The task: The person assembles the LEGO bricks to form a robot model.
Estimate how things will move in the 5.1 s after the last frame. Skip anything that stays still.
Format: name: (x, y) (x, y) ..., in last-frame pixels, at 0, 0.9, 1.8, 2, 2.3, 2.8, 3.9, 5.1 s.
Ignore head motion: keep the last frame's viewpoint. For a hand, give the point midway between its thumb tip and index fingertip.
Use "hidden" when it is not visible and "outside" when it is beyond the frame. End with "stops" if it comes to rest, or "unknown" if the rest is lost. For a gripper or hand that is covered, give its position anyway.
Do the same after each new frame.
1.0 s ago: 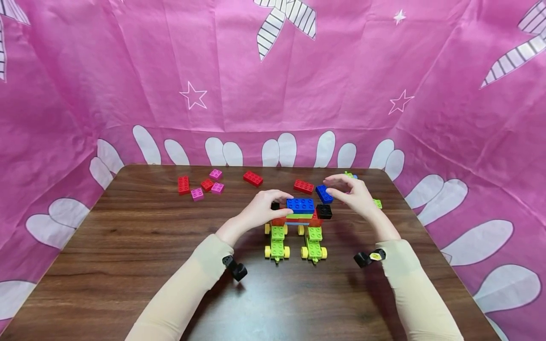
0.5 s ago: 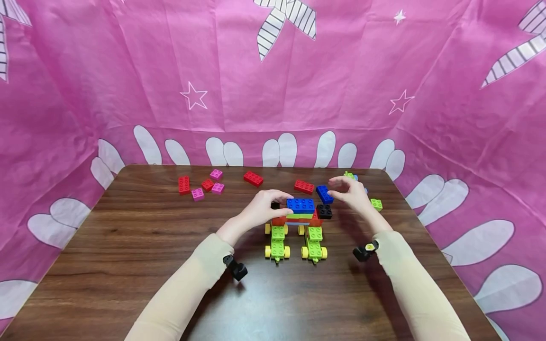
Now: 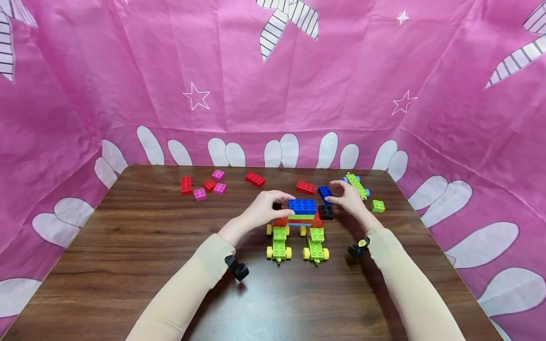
blue 2x4 brick: (326, 194) (326, 193) (326, 195) (326, 194) (326, 195) (332, 192) (318, 184) (307, 196)
right hand: (335, 191) (333, 193) (333, 195) (333, 196) (333, 196) (339, 192) (322, 186) (310, 198)

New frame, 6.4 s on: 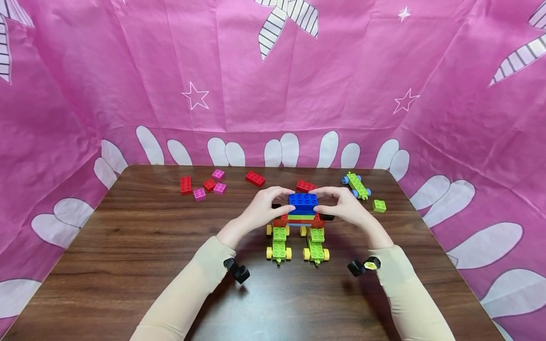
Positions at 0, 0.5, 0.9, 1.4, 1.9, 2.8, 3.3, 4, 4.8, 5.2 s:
left hand: (300, 202) (301, 203) (301, 203) (301, 203) (300, 203) (300, 203) (300, 204) (301, 203) (297, 201) (284, 196)

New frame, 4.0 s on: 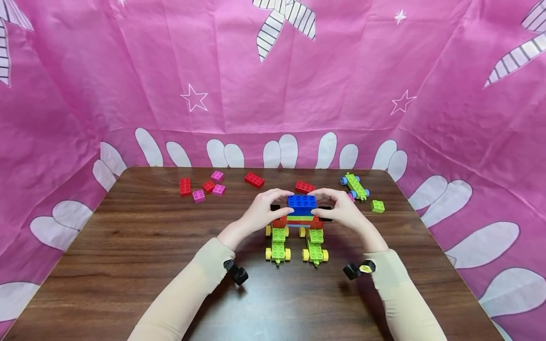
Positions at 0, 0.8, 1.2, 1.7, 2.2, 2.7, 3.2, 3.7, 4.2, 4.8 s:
left hand: (299, 204) (295, 202) (283, 197) (258, 195) (231, 193) (201, 186) (188, 186) stops

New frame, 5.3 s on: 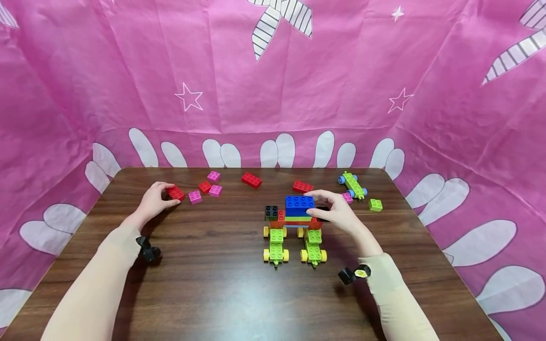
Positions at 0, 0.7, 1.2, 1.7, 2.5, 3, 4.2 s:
red 2x4 brick: (175, 192) (173, 197) (174, 198) (171, 200) (193, 184) (237, 187) (284, 194)
left hand: (177, 195) (176, 198) (180, 201) (176, 202) (200, 185) (248, 187) (296, 196)

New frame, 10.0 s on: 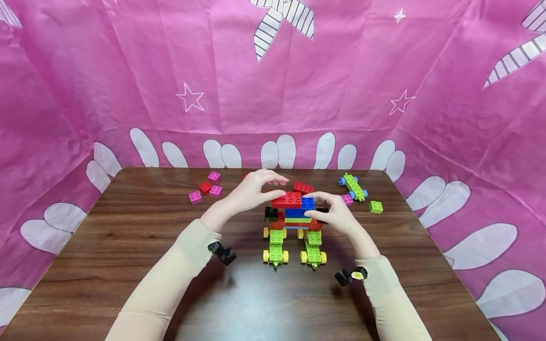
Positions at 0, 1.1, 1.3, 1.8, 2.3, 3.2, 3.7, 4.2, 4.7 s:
left hand: (291, 189) (255, 177) (254, 179) (256, 180) (258, 184) (256, 188) (256, 189) (254, 188) (251, 190)

